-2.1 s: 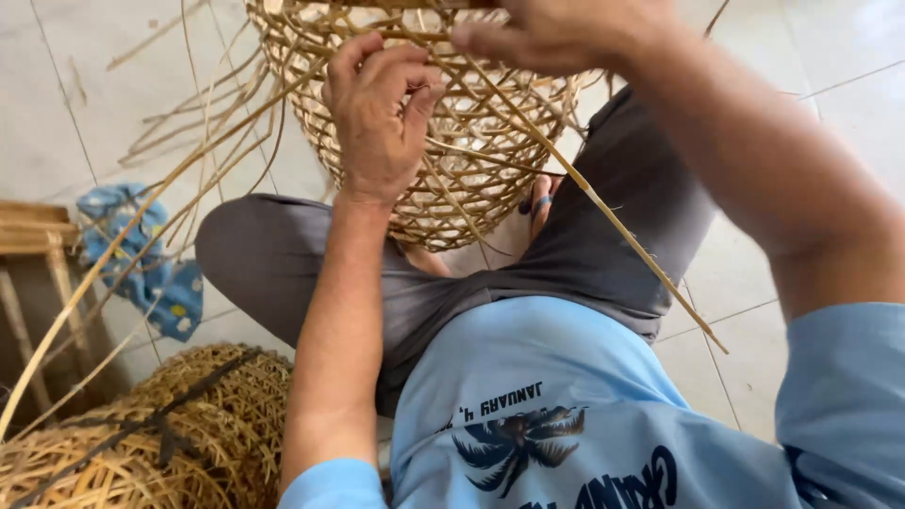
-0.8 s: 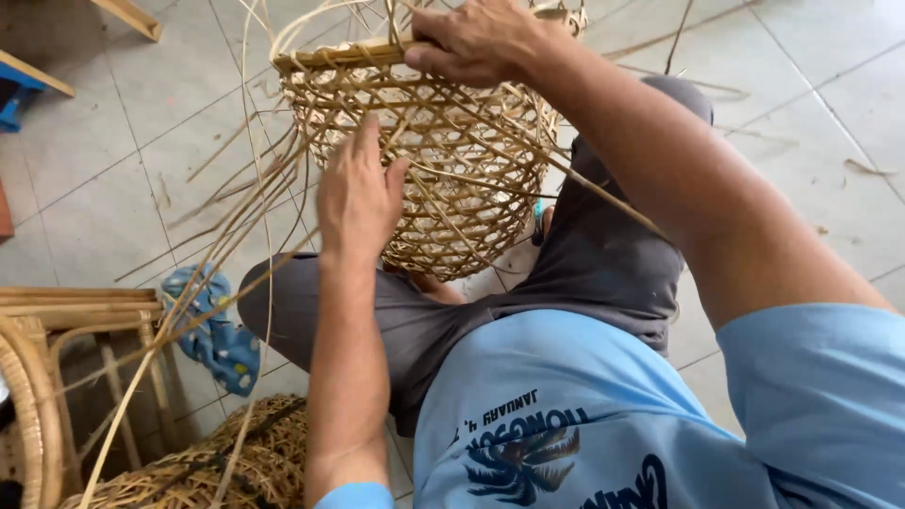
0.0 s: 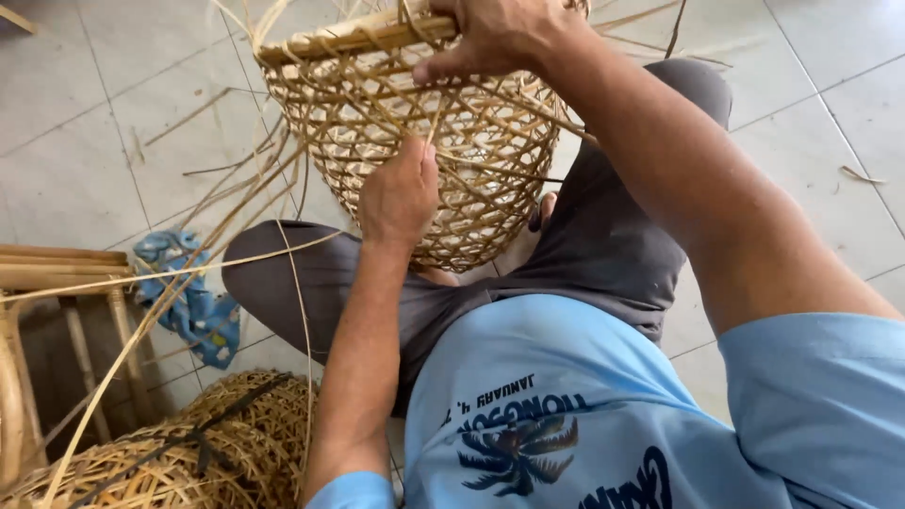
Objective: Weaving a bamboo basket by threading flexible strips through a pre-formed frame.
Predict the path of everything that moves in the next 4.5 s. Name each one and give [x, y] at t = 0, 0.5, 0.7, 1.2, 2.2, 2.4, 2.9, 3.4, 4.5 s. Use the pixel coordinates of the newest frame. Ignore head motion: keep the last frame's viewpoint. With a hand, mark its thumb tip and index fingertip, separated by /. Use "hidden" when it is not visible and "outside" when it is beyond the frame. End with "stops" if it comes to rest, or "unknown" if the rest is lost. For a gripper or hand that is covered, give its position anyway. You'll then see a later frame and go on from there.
left hand: [427, 152]/[421, 158] [425, 155]/[372, 116] [450, 153]/[363, 49] [434, 138]/[363, 43] [423, 196]/[391, 146] [429, 197]/[395, 146] [365, 120]/[364, 53] [461, 104]/[383, 27] [470, 196]/[404, 125]
right hand: [414, 82]/[431, 37] [422, 62]/[439, 77] [421, 63]/[445, 74] [492, 19]/[477, 5] [528, 101]/[556, 132] [544, 95]/[556, 127] [553, 66]/outside [508, 167]/[501, 165] [521, 166]/[545, 112]

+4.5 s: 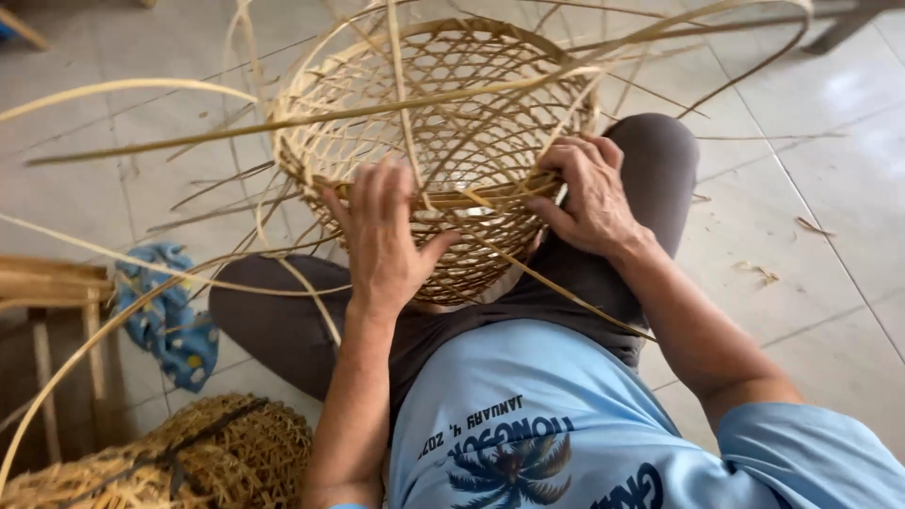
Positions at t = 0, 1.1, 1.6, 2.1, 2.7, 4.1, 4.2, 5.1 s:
open-weave bamboo basket with loose strip ends: [438, 156] [428, 152] [434, 146] [443, 165] [438, 178] [431, 179] [431, 179] [403, 168]
left hand: [467, 233]/[411, 163] [503, 160]/[463, 137] [480, 126]/[438, 90] [508, 230]/[472, 205] [516, 249]/[487, 228] [506, 266]/[484, 240] [504, 269]/[482, 242] [451, 254]/[410, 224]
right hand: [518, 209]/[542, 162] [611, 126]/[598, 71] [645, 77]/[631, 20] [616, 91]/[614, 99] [584, 124]/[576, 133] [568, 133]/[581, 81] [566, 131]/[580, 80] [552, 129]/[549, 87]

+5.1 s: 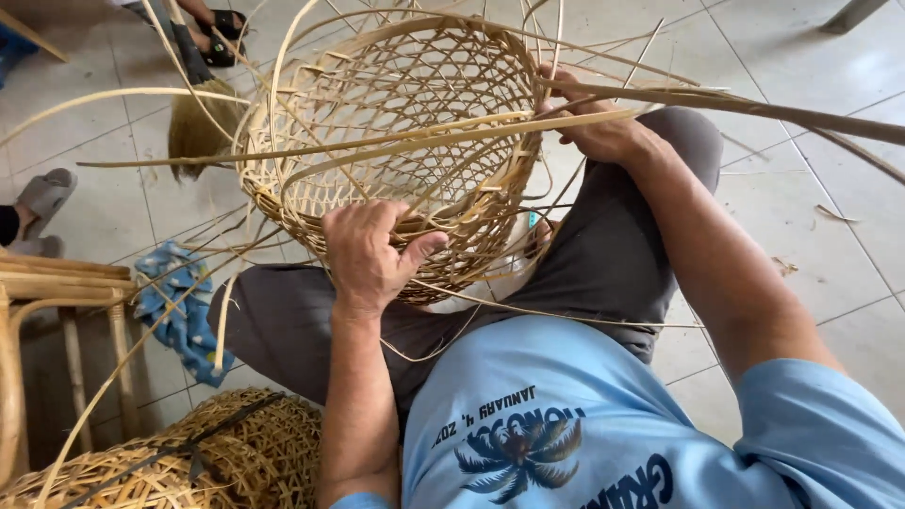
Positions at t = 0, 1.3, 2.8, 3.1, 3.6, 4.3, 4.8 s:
left hand: [445, 240]/[404, 212] [459, 253]/[421, 230] [458, 255]/[421, 233] [457, 256]/[420, 232] [459, 256]/[421, 232] [457, 252]/[420, 226] [436, 236]/[394, 215]
right hand: [546, 112]/[543, 69] [539, 132]/[538, 114] [535, 136]/[534, 118] [535, 135]/[532, 117] [537, 137]/[534, 118] [537, 135]/[536, 115] [532, 135]/[527, 111]

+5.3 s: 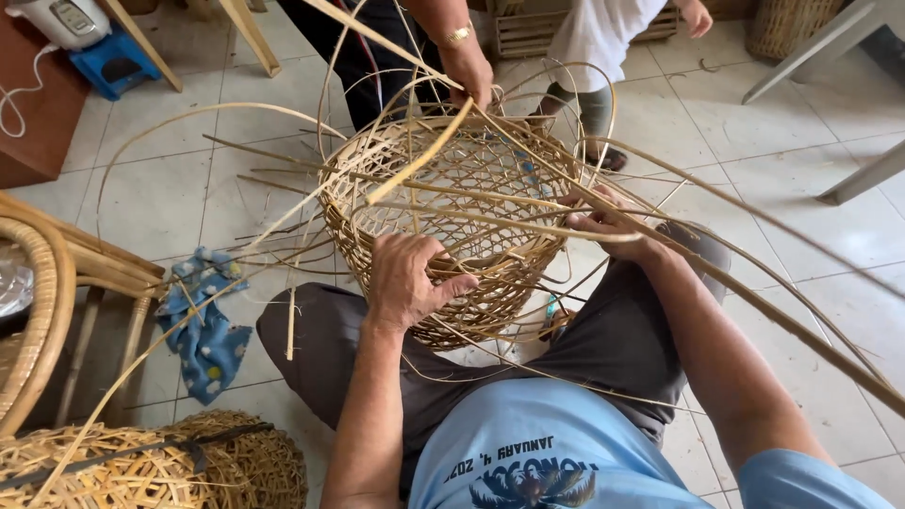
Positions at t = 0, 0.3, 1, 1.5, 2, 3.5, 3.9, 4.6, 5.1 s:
open-weave bamboo basket with loose strip ends: [450, 226] [446, 224] [455, 218] [458, 218] [461, 205] [461, 203] [460, 202] [470, 215] [467, 221]
left hand: [480, 280]/[444, 260] [477, 285]/[441, 266] [487, 298]/[451, 274] [483, 302]/[447, 278] [483, 284]/[449, 259] [434, 252]/[430, 237] [436, 256]/[434, 238] [525, 308]/[524, 220] [506, 320]/[515, 270]
right hand: [570, 219]/[567, 202] [568, 227]/[560, 196] [563, 232]/[562, 211] [559, 233]/[558, 214] [561, 266]/[578, 230] [489, 256]/[513, 247] [489, 259]/[510, 251] [489, 281]/[506, 271] [499, 311]/[508, 307]

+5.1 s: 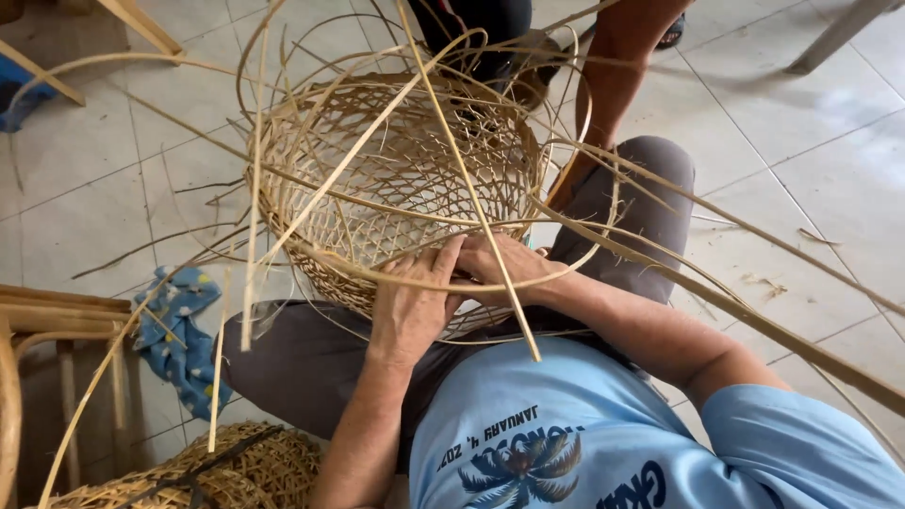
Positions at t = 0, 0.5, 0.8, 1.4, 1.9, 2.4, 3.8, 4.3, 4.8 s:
open-weave bamboo basket with loose strip ends: [396, 195] [414, 180] [417, 177] [406, 178] [386, 164] [354, 165] [423, 143] [421, 147] [427, 155]
left hand: [462, 290]/[459, 236] [454, 301]/[461, 244] [459, 306]/[468, 245] [453, 284]/[460, 227] [449, 222]/[449, 165] [364, 183]/[337, 153] [334, 271]/[324, 272] [412, 210]/[422, 187] [383, 112]/[375, 90]
right hand: [454, 282]/[463, 275] [455, 290]/[471, 279] [460, 291]/[477, 279] [459, 289]/[466, 272] [483, 238]/[472, 202] [505, 172]/[501, 143] [509, 74]/[529, 33] [533, 95]/[545, 53] [556, 122]/[560, 79]

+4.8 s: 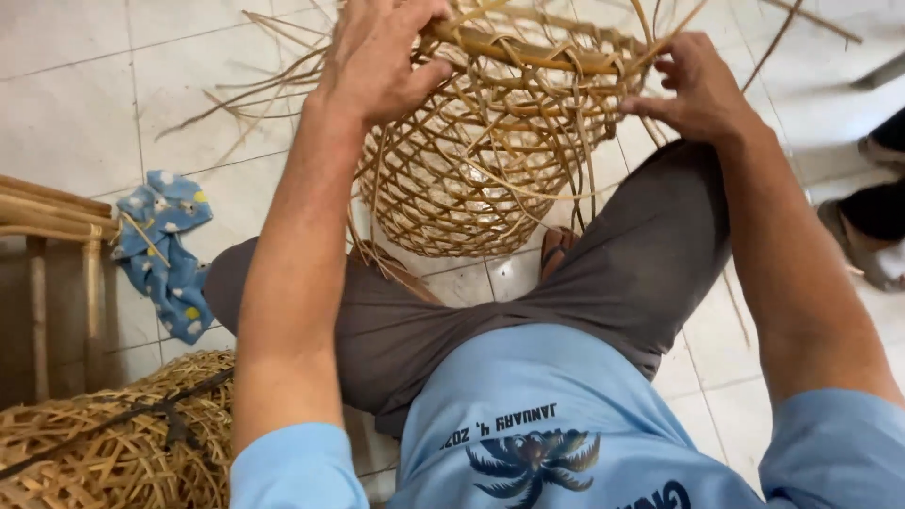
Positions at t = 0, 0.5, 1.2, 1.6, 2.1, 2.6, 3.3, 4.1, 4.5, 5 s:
open-weave bamboo basket with loose strip ends: [481, 120] [476, 124] [485, 129] [476, 141] [464, 145] [467, 143] [469, 137] [476, 139] stops
left hand: [447, 60]/[444, 31] [401, 75]/[409, 32] [373, 64]/[409, 35] [386, 142]/[398, 94] [391, 152]/[396, 75] [399, 155]/[401, 73] [443, 156]/[429, 100] [345, 124]/[341, 113] [394, 147]/[373, 144] [435, 156]/[412, 139]
right hand: [627, 111]/[644, 62] [620, 61]/[646, 66] [497, 286]/[474, 258] [656, 306]/[620, 243] [847, 304]/[810, 271] [565, 215]/[559, 168] [570, 115]/[542, 98] [555, 137]/[566, 113] [544, 146]/[561, 108] [531, 136]/[551, 93]

